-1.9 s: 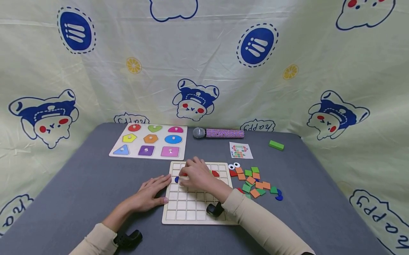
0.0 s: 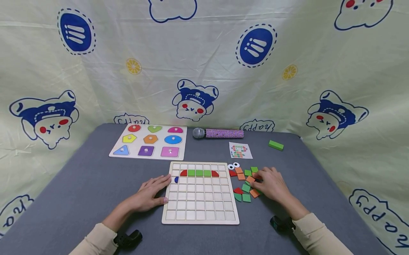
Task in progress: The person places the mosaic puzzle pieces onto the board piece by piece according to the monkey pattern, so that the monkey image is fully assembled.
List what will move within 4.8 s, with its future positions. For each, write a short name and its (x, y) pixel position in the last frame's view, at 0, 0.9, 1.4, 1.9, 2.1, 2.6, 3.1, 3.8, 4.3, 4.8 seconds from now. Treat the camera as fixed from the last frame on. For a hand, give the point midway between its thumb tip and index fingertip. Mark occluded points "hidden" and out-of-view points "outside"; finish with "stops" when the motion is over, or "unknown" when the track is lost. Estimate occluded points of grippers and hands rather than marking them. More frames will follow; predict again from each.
orange square tile: (251, 180) (241, 178) (221, 177) (201, 178) (193, 179) (185, 179) stops
right hand: (258, 180) (248, 179) (230, 177) (210, 177) (203, 178) (195, 178) (192, 179) (210, 171) (229, 165) (236, 164)

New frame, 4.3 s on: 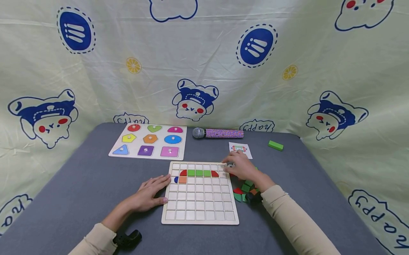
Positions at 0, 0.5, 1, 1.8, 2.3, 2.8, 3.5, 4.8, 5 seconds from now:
round white eye tile: (230, 165) (230, 166) (231, 167) (231, 167) (221, 170) (200, 177) (191, 179) stops
right hand: (229, 165) (236, 165) (237, 165) (237, 165) (228, 170) (208, 177) (199, 179) (229, 163) (235, 162)

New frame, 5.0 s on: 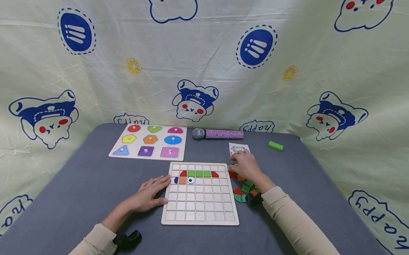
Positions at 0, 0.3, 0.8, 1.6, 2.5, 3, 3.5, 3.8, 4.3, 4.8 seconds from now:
round white eye tile: hidden (236, 165) (237, 166) (236, 167) (209, 177) (207, 180) stops
right hand: (235, 163) (238, 164) (241, 165) (242, 166) (216, 177) (213, 179) (213, 180) (214, 178) (233, 170) (248, 170)

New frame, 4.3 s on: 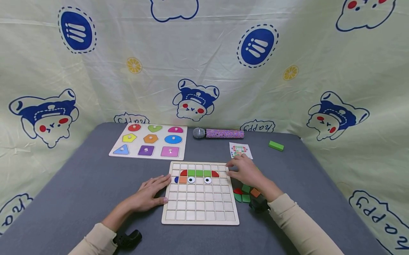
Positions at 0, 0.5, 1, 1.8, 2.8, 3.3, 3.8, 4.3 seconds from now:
orange square tile: (244, 172) (244, 172) (243, 172) (242, 171) (217, 180) stops
right hand: (233, 170) (249, 170) (251, 171) (250, 171) (225, 179) (224, 180) (224, 180) (241, 179)

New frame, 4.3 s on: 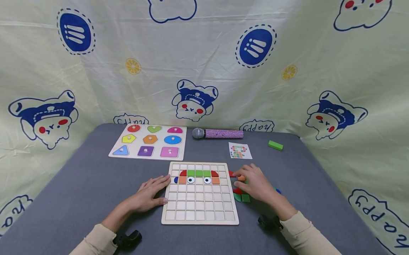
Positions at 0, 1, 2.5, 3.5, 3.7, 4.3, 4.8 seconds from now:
blue semicircle tile: (279, 198) (279, 198) (269, 195) (228, 180) (226, 179) (222, 180) (222, 180)
right hand: (240, 179) (287, 191) (274, 195) (233, 181) (231, 180) (228, 180) (228, 180)

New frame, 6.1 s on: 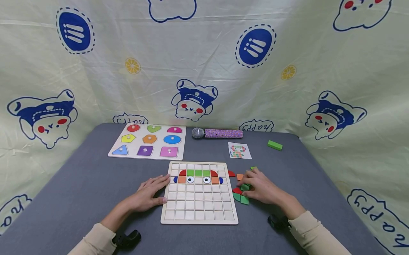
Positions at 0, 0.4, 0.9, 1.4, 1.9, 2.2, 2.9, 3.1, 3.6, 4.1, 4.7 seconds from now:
red quarter-circle tile: (237, 190) (237, 190) (232, 189) (213, 187) (194, 185) (186, 186) (181, 186) stops
right hand: (246, 188) (245, 189) (241, 189) (222, 188) (204, 185) (197, 185) (192, 187) (192, 187) (192, 186) (204, 183) (230, 179)

